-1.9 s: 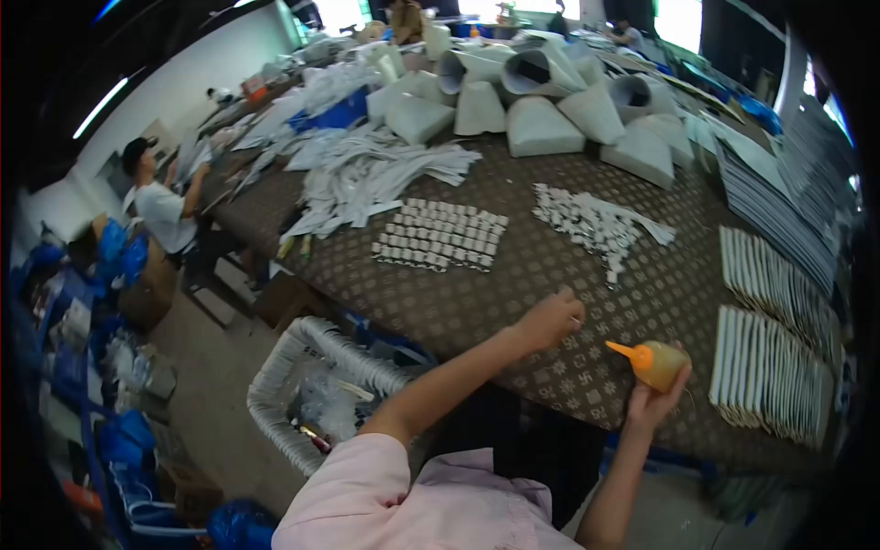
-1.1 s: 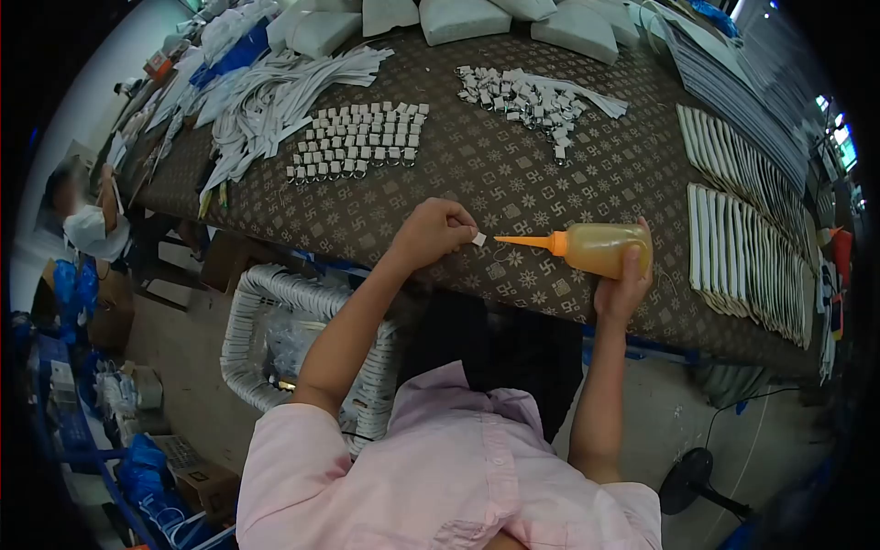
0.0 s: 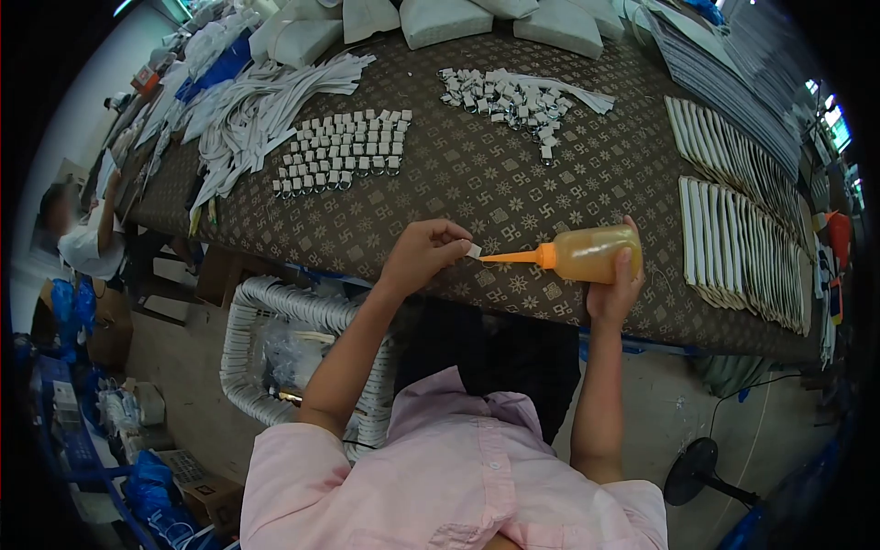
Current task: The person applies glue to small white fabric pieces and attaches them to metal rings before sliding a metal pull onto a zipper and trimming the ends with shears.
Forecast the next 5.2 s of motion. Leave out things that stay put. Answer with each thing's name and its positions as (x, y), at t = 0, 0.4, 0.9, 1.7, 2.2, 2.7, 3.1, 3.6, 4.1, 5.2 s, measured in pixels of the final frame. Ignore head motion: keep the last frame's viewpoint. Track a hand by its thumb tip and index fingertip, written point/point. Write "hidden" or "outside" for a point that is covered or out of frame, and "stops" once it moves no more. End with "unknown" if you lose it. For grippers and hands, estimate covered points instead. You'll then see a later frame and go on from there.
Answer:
glue bottle with orange nozzle: (594, 256) (593, 249) (587, 248) (595, 253) (594, 252) (630, 248) (635, 247) (633, 247) (632, 245) (602, 246)
white fabric tab with metal ring: (473, 252) (473, 247) (471, 250) (366, 197) (358, 178) stops
white fabric tab with metal ring: hidden hidden hidden hidden hidden hidden hidden (479, 177) (456, 199) (480, 248)
handful of white ring tabs: (547, 139) (547, 139) (547, 139) (547, 139) (547, 139) (547, 139) (536, 127) (514, 205) (505, 206) (505, 206)
left hand: (467, 247)/(467, 247) (465, 255)/(461, 249) (462, 256)/(458, 250) (358, 206)/(350, 204) (360, 188)/(351, 189) (409, 172)/(401, 175) (567, 155)/(562, 119) (513, 233)/(529, 205) (450, 203)/(448, 186) (473, 244)/(469, 242)
right hand: (625, 247)/(625, 219) (624, 240)/(626, 218) (617, 239)/(622, 218) (637, 245)/(627, 217) (636, 243)/(629, 217) (666, 253)/(647, 226) (670, 250)/(649, 222) (670, 251)/(647, 221) (670, 249)/(646, 219) (640, 242)/(639, 218)

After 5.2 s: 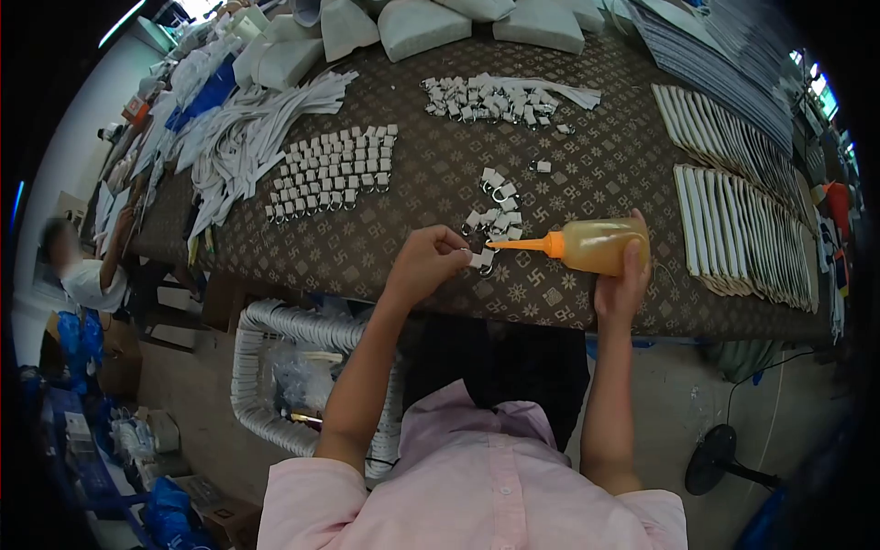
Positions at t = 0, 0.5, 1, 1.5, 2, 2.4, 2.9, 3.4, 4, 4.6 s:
glue bottle with orange nozzle: (600, 246) (589, 256) (584, 256) (588, 258) (580, 258) (594, 250) (587, 251) (587, 255) (596, 252) (607, 247)
white fabric tab with metal ring: (474, 260) (471, 265) (469, 267) (471, 266) (471, 266) (462, 261) (467, 265) (461, 258) (361, 202) (364, 194)
left hand: (467, 256)/(464, 254) (466, 256)/(464, 256) (464, 258)/(462, 257) (466, 258)/(463, 257) (463, 259)/(462, 256) (455, 267)/(448, 263) (458, 272)/(451, 269) (452, 265)/(446, 262) (360, 214)/(353, 214) (432, 230)/(424, 224)
right hand: (637, 239)/(635, 214) (620, 246)/(629, 217) (612, 246)/(626, 218) (617, 247)/(619, 216) (609, 243)/(616, 214) (629, 237)/(624, 214) (615, 237)/(618, 213) (618, 242)/(618, 217) (632, 239)/(625, 214) (643, 238)/(630, 215)

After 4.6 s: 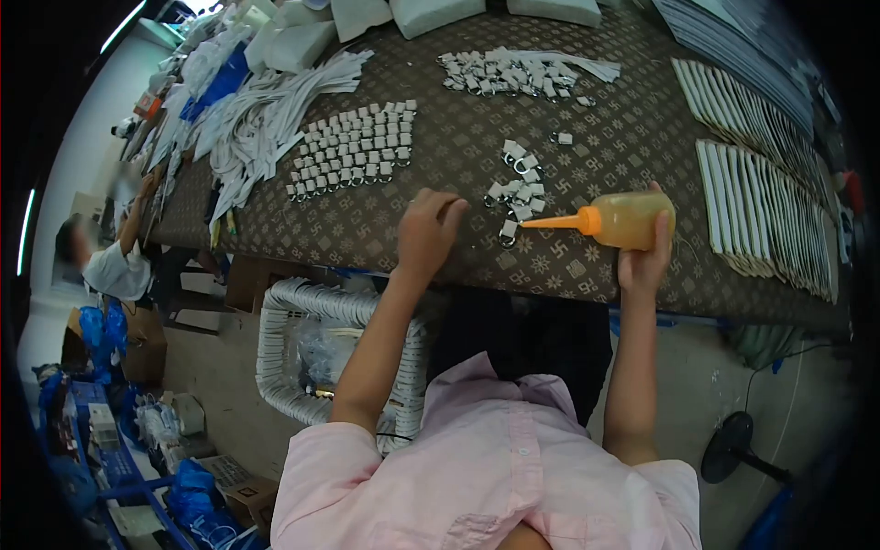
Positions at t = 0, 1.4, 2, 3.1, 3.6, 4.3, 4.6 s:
glue bottle with orange nozzle: (630, 220) (606, 230) (602, 230) (607, 227) (616, 229) stops
white fabric tab with metal ring: (507, 231) (486, 249) (490, 250) (489, 247) (466, 231) (399, 181) (401, 169)
left hand: (454, 202)/(445, 197) (478, 238)/(474, 238) (484, 242)/(480, 244) (483, 256)/(476, 253) (461, 237)/(452, 235) (398, 194)/(390, 195) (402, 181)/(393, 185)
right hand: (666, 211)/(652, 188) (632, 220)/(641, 190) (625, 222)/(637, 191) (633, 210)/(637, 185) (649, 214)/(641, 188) stops

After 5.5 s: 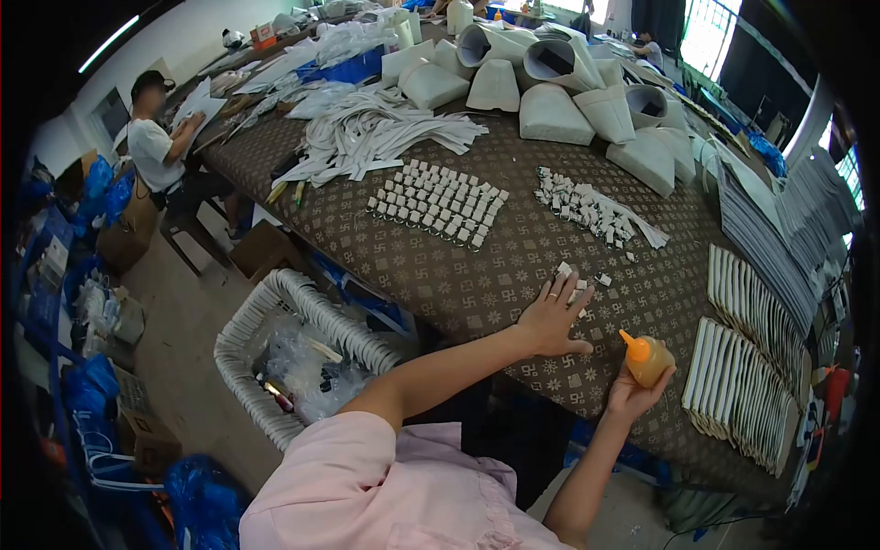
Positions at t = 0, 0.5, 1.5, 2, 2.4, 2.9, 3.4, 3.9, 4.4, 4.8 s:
handful of white ring tabs: (572, 289) (590, 293) (579, 290) stops
left hand: (589, 348)/(587, 285) (594, 318)/(589, 268) (549, 221)/(524, 207) (530, 225)/(503, 207) (539, 235)/(514, 225) (541, 246)/(513, 237) (540, 250)/(508, 233) (534, 258)/(503, 239) (535, 273)/(501, 255) (563, 301)/(526, 262)

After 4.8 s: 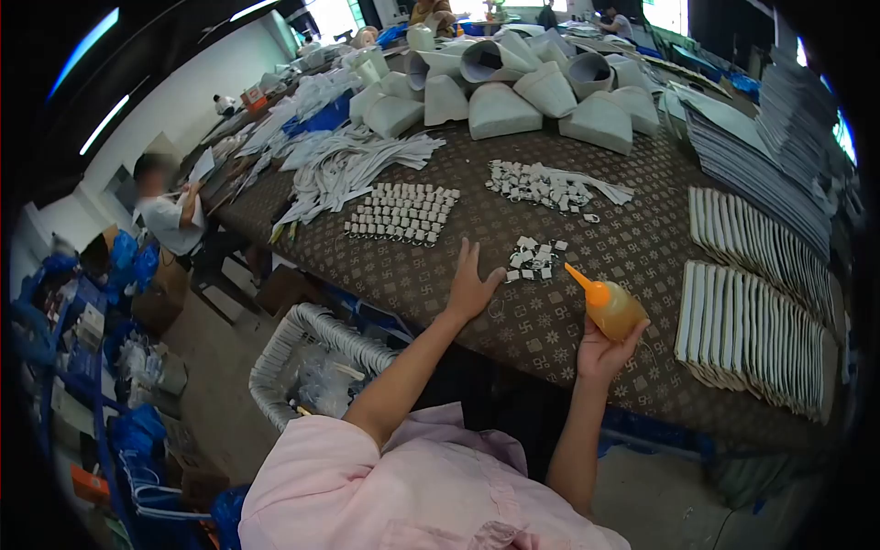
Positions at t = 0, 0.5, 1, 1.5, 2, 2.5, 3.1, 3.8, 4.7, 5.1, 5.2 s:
glue bottle with orange nozzle: (612, 309) (615, 311) (611, 307) (612, 307) (612, 306) (612, 311) (610, 310) (620, 314) (531, 215) (459, 153) (463, 154)
handful of white ring tabs: (533, 260) (558, 262) (557, 231) (516, 188) (507, 189) (507, 189) hidden hidden hidden hidden hidden
left hand: (504, 270)/(471, 244) (565, 279)/(575, 239) (573, 244)/(569, 236) (543, 209)/(538, 176) (583, 224)/(586, 202) (573, 209)/(573, 199) (586, 200)/(594, 195) (544, 225)/(544, 219) (543, 225)/(538, 201) (471, 148)/(450, 141) (474, 151)/(452, 144)
right hand: (648, 324)/(629, 296) (649, 325)/(628, 298) (648, 316)/(626, 288) (650, 320)/(626, 290) (647, 319)/(624, 289) (648, 321)/(627, 294) (648, 320)/(626, 293) (657, 328)/(633, 297) (579, 233)/(533, 228) (625, 233)/(642, 228) (629, 232)/(644, 225)

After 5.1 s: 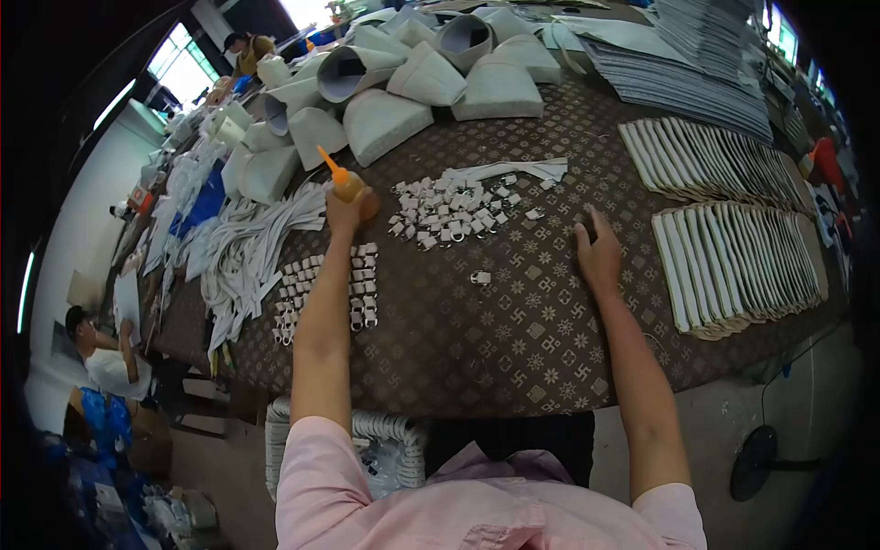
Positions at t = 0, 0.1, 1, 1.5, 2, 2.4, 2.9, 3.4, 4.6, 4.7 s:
white fabric tab with metal ring: (481, 278) (481, 278) (481, 278) (481, 278) (481, 278) (481, 278) (481, 277) (476, 250) (468, 262) (461, 261)
white fabric tab with metal ring: (547, 183) (547, 183) (568, 173) (567, 172) (570, 172) (577, 170) (571, 171) (539, 185) (465, 245) (476, 234)
left hand: (365, 185)/(339, 186) (370, 186)/(343, 187) (514, 165)/(511, 165) (490, 181)/(494, 174) (512, 202)/(511, 195) (511, 184)/(503, 185) (489, 264)/(489, 253) (470, 244)/(476, 243) (465, 263)/(472, 253) (472, 268)/(473, 256)
right hand: (583, 222)/(598, 206) (586, 218)/(599, 202) (575, 174)/(573, 169) (574, 172)/(571, 168) (575, 169)/(572, 167) (579, 164)/(575, 170) (575, 163)/(569, 168) (549, 181)/(539, 182) (473, 232)/(482, 245) (486, 220)/(494, 235)

